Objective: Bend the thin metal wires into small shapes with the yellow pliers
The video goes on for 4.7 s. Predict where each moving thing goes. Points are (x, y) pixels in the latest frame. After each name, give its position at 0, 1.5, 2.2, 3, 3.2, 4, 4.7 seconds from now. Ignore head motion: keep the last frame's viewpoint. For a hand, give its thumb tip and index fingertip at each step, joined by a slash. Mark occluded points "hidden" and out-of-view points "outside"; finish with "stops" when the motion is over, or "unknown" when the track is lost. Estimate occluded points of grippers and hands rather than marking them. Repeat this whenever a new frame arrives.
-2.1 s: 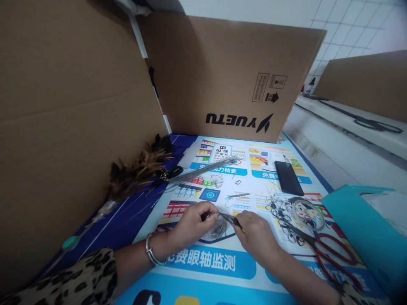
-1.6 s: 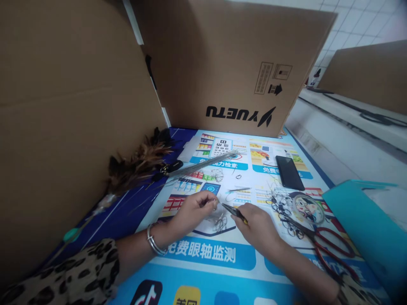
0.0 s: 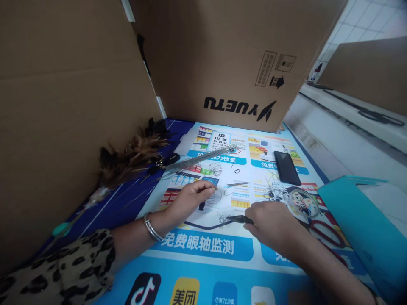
yellow-handled pliers: (242, 219) (243, 221) (243, 224) (239, 213) (241, 215) (259, 191) (227, 187)
right hand: (247, 223)/(253, 222) (254, 221)/(254, 224) (254, 221)/(254, 227) (249, 212)/(248, 216) (248, 216)/(248, 218) (257, 192)/(260, 192) (221, 193)/(225, 197)

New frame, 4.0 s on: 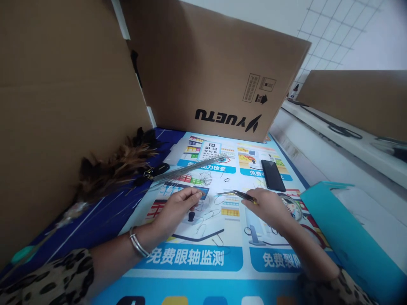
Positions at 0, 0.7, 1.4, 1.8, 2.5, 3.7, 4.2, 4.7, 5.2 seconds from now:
yellow-handled pliers: (247, 197) (216, 195) (234, 193) stops
bunch of thin metal wires: (207, 203) (204, 206) (208, 203) (209, 209) stops
left hand: (201, 194)/(203, 198) (205, 197)/(205, 202) (202, 194)/(203, 201) (207, 202)/(209, 204) (209, 204)/(207, 212) (208, 205)/(209, 207) (208, 204)/(207, 206) (208, 203)/(209, 199) (208, 203)/(210, 201)
right hand: (245, 199)/(248, 198) (211, 202)/(215, 205) (227, 192)/(227, 195) (225, 195)/(225, 197) stops

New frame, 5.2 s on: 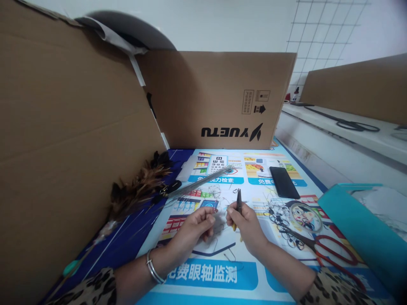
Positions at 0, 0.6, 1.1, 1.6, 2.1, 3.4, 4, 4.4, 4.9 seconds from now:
bunch of thin metal wires: (219, 225) (219, 225) (223, 211) (214, 202) (214, 203) (216, 204) (217, 207) (219, 211) (220, 212)
left hand: (216, 216)/(218, 214) (214, 215)/(216, 212) (221, 201)/(222, 200) (209, 194)/(212, 195) (209, 196)/(213, 198) (210, 198)/(213, 199) (211, 200)/(215, 204) (214, 204)/(218, 206) (215, 204)/(218, 207)
right hand: (230, 208)/(232, 211) (231, 208)/(233, 210) (231, 208)/(231, 211) (240, 206)/(243, 206) (247, 210)/(251, 212) (249, 211)/(248, 215) (246, 204)/(248, 206) (241, 204)/(244, 204) (239, 205)/(243, 205)

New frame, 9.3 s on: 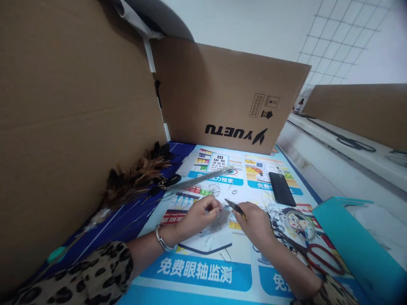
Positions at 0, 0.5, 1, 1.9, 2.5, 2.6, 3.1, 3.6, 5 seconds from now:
yellow-handled pliers: (237, 208) (238, 207) (241, 211) (235, 213) (241, 216) (240, 216) (239, 214) (239, 216) (235, 218)
bunch of thin metal wires: (222, 216) (222, 215) (224, 215) (222, 222) (223, 222) (223, 221) (224, 218) (222, 221) (221, 224)
left hand: (218, 209)/(217, 212) (218, 207)/(216, 210) (221, 211)/(218, 213) (223, 211)/(221, 214) (223, 214)/(225, 214) (223, 214)/(225, 215) (224, 210)/(228, 208) (220, 208)/(226, 208) (221, 214)/(221, 214)
right hand: (236, 211)/(238, 211) (237, 210)/(240, 212) (242, 214)/(245, 215) (231, 219)/(232, 221) (235, 219)/(233, 222) (235, 219)/(234, 222) (235, 219)/(234, 221) (234, 219)/(234, 222) (231, 222)/(233, 226)

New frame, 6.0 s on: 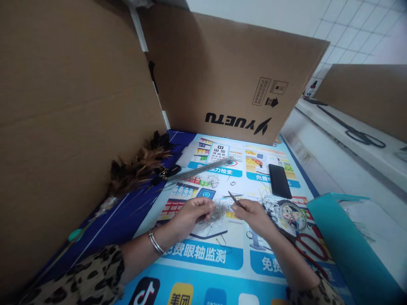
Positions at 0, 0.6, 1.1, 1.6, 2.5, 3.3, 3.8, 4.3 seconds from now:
yellow-handled pliers: (238, 203) (239, 206) (232, 207) (240, 210) (225, 211) (236, 216) (231, 223) (229, 226)
left hand: (214, 205)/(212, 210) (210, 203)/(209, 206) (209, 202)/(209, 207) (210, 203)/(209, 208) (212, 205)/(212, 208) (213, 210)/(210, 213) (215, 219)/(212, 222) (214, 223)/(212, 225)
right hand: (236, 207)/(240, 217) (239, 210)/(246, 211) (241, 211)/(240, 214) (241, 213)/(247, 214) (237, 218)/(233, 216) (233, 219)/(241, 226) (230, 228)/(240, 233) (227, 232)/(239, 236)

